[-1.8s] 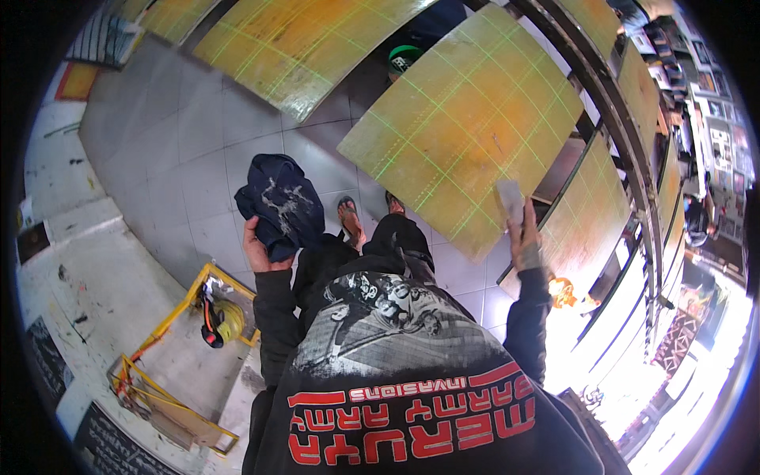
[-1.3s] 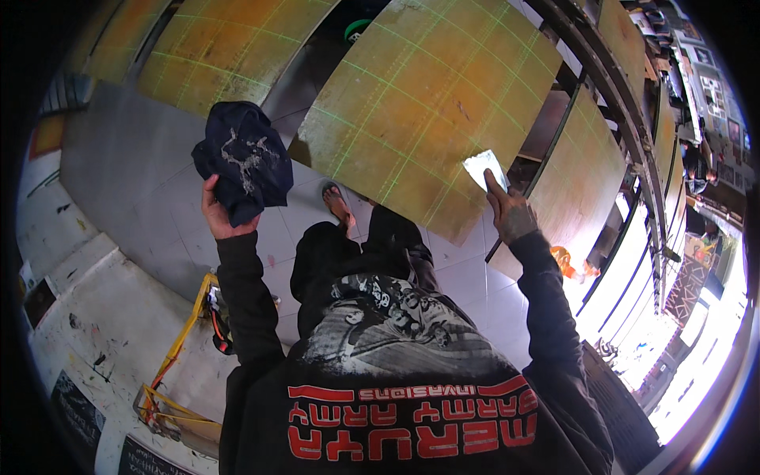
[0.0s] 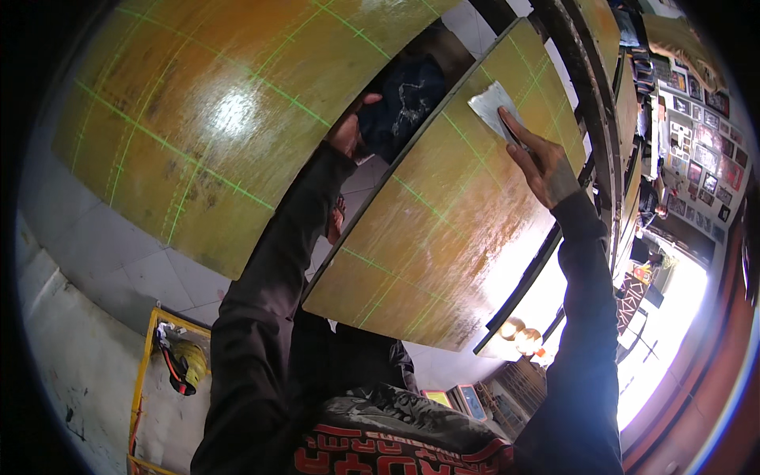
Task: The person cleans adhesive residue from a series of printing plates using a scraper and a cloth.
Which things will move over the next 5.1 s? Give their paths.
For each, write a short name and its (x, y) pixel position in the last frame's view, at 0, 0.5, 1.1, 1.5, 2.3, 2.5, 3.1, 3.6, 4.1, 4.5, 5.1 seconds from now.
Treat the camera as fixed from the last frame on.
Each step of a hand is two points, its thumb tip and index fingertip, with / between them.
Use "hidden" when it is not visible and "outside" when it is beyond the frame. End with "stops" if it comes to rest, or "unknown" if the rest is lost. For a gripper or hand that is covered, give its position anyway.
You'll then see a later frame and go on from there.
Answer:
dark navy cloth: (401, 104) (353, 152) (233, 323) (233, 387) (260, 413) (243, 415) (240, 362) (189, 353) (181, 325) (154, 320) (191, 279)
metal scraper with cream handle: (503, 121) (466, 188) (274, 383) (332, 408) (428, 333) (472, 335) (457, 318) (298, 322) (278, 397) (446, 360) (451, 330)
left hand: (367, 98)/(383, 100) (306, 153)/(326, 151) (219, 353)/(225, 323) (233, 412)/(239, 388) (249, 454)/(244, 429) (235, 452)/(229, 432) (221, 396)/(223, 374) (176, 386)/(175, 361) (161, 368)/(169, 336) (133, 365)/(132, 333) (145, 326)/(160, 298)
right hand: (515, 145)/(506, 112) (476, 226)/(476, 181) (303, 399)/(287, 381) (343, 410)/(328, 405) (441, 345)/(426, 333) (475, 342)/(475, 324) (468, 337)/(459, 316) (338, 340)/(297, 330) (297, 405)/(275, 400) (434, 380)/(446, 355) (440, 347)/(455, 323)

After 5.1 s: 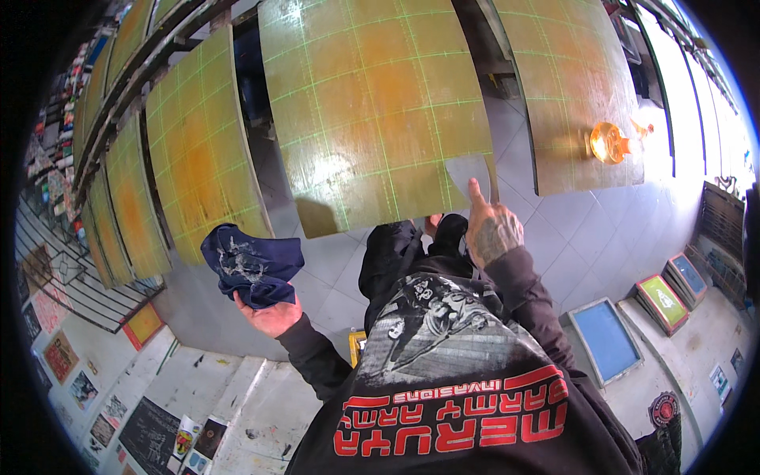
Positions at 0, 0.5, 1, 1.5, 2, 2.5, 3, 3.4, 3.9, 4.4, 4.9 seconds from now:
dark navy cloth: (251, 264) (212, 218) (211, 236) (265, 142) (255, 194) (270, 293) (306, 295) (310, 281) (281, 338) (252, 325) (195, 289)
metal scraper with cream handle: (474, 188) (441, 46) outside (354, 124) (466, 111) outside (374, 153) (452, 201) (497, 188) (413, 143) (382, 112)
left hand: (238, 294)/(238, 278) (197, 248)/(199, 229) (199, 266)/(199, 246) (242, 179)/(253, 145) (238, 248)/(233, 213) (266, 337)/(257, 315) (303, 336)/(292, 314) (308, 329)/(299, 305) (287, 376)/(280, 362) (251, 357)/(249, 339) (190, 313)/(189, 298)
right hand: (476, 211)/(474, 179) (446, 55)/(441, 47) outside (394, 110)/(363, 111) (488, 129)/(474, 115) (412, 7)/(411, 0) (406, 127)/(379, 138) (472, 192)/(476, 205) (518, 205)/(504, 182) (428, 156)/(414, 130) (388, 130)/(392, 108)

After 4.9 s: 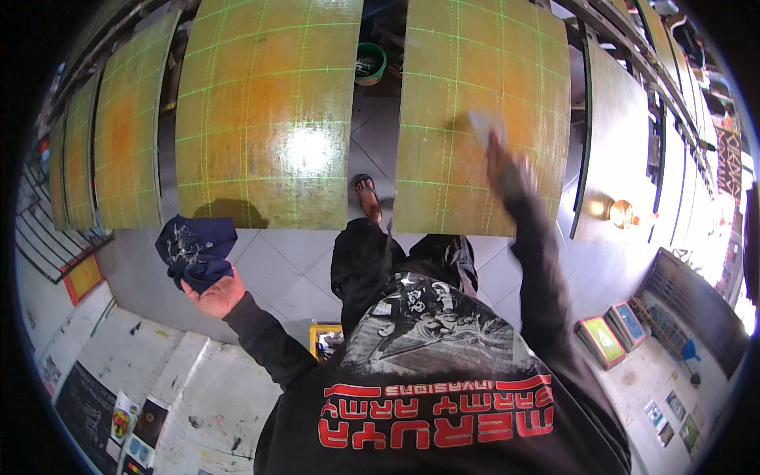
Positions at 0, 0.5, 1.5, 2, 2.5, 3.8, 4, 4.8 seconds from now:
dark navy cloth: (195, 249) (177, 248) (160, 207) (165, 196) (175, 189) (182, 190) (184, 190) (186, 176)
metal scraper with cream handle: (490, 134) (439, 227) (509, 90) (448, 232) (445, 231) (425, 194) (423, 214) (434, 141)
left hand: (183, 280)/(184, 260) (168, 282)/(167, 266) (142, 241)/(144, 220) (144, 231)/(149, 210) (151, 223)/(155, 200) (158, 223)/(162, 200) (155, 221)/(160, 197) (160, 208)/(165, 185)
right hand: (492, 153)/(497, 134) (445, 232)/(450, 201) (503, 102)/(509, 95) (444, 257)/(453, 226) (444, 241)/(454, 211) (422, 219)/(430, 188) (422, 223)/(429, 191) (429, 184)/(439, 149)

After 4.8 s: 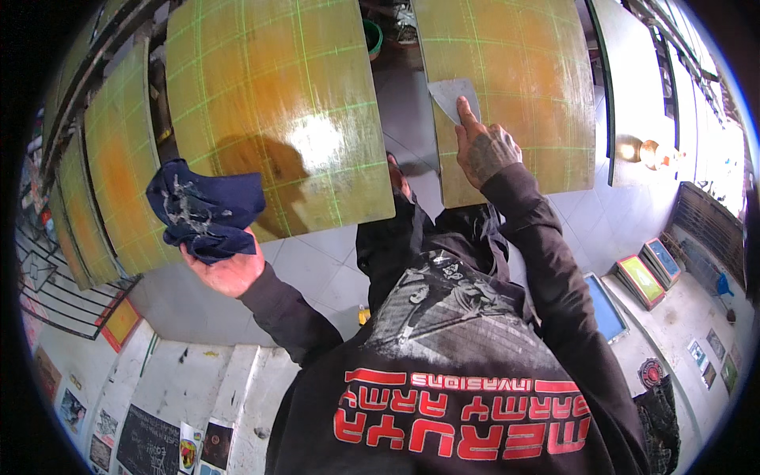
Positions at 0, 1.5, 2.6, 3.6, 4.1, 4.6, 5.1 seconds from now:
dark navy cloth: (203, 210) (214, 256) (245, 208) (330, 134) (358, 118) (265, 209) (281, 183)
metal scraper with cream handle: (460, 108) (449, 23) hidden (463, 187) (485, 214) (507, 196) (524, 56)
left hand: (186, 253)/(184, 228) (201, 299)/(199, 273) (227, 266)/(222, 231) (272, 167)/(299, 109) (262, 181)/(291, 111) (233, 255)/(237, 220) (246, 229)/(254, 197)
right hand: (465, 154)/(467, 115) (446, 25)/(443, 7) unknown

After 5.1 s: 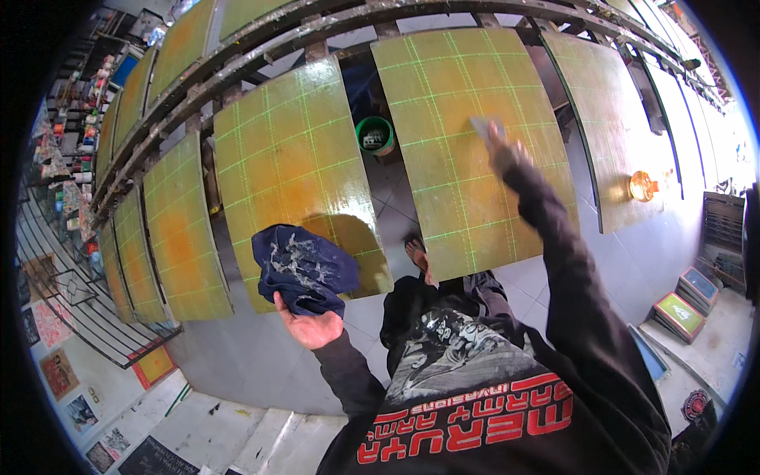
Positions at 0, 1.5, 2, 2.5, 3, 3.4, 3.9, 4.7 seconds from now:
dark navy cloth: (304, 267) (325, 138) (312, 168) (315, 296) (346, 385) (423, 361) (553, 312) (586, 214)
metal scraper with cream handle: (492, 132) (417, 115) (426, 181) (496, 199) (493, 208) stops
left hand: (278, 299)/(284, 276) (285, 175)/(298, 137) (273, 209)/(289, 170) (288, 336)/(289, 306) (334, 414)/(330, 394) (399, 390)/(403, 370) (527, 335)/(541, 313) (564, 240)/(569, 217)
right hand: (490, 168)/(489, 143) (434, 111)/(422, 130) (430, 169)/(433, 188) (497, 213)/(496, 189) (444, 311)/(446, 309) (536, 309)/(533, 309) (626, 321)/(609, 333) (643, 228)/(626, 223)

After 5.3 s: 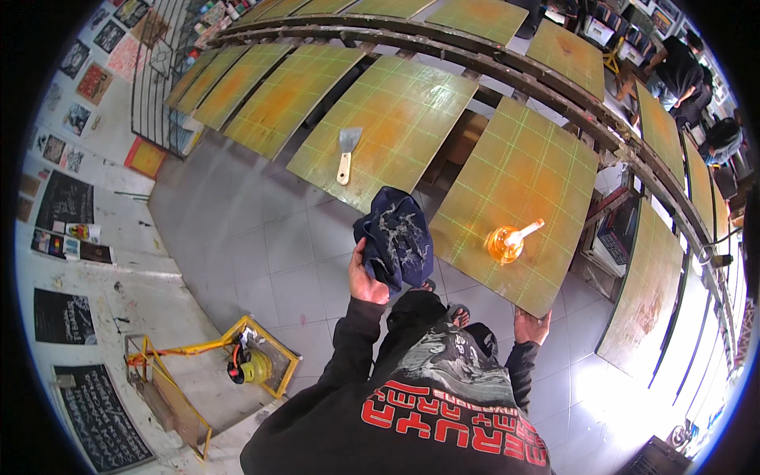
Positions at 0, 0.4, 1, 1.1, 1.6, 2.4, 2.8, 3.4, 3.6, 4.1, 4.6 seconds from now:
dark navy cloth: (394, 237) (381, 283) (317, 282) (301, 273) (262, 242) (283, 226) (271, 228) (274, 220) (267, 218) (257, 181) (251, 168)
metal scraper with cream handle: (347, 153) (347, 153) (347, 153) (347, 153) (356, 150) (383, 204) (369, 180) (346, 96) (295, 103) (282, 137) (278, 119)
left hand: (359, 246)/(375, 233) (351, 296)/(365, 279) (293, 302)/(301, 284) (279, 292)/(286, 274) (241, 261)/(248, 247) (261, 240)/(269, 232) (252, 242)/(260, 234) (252, 234)/(262, 226) (247, 232)/(256, 225) (245, 199)/(254, 183) (234, 189)/(242, 174)
right hand: (548, 308)/(542, 295) (538, 322)/(523, 314) (415, 236)/(412, 225) (382, 211)/(386, 196) (367, 181)/(370, 154) (409, 231)/(397, 208) (392, 196)/(386, 180) (355, 99)/(356, 94) (318, 113)/(314, 105) (300, 159)/(303, 153) (291, 121)/(291, 135)

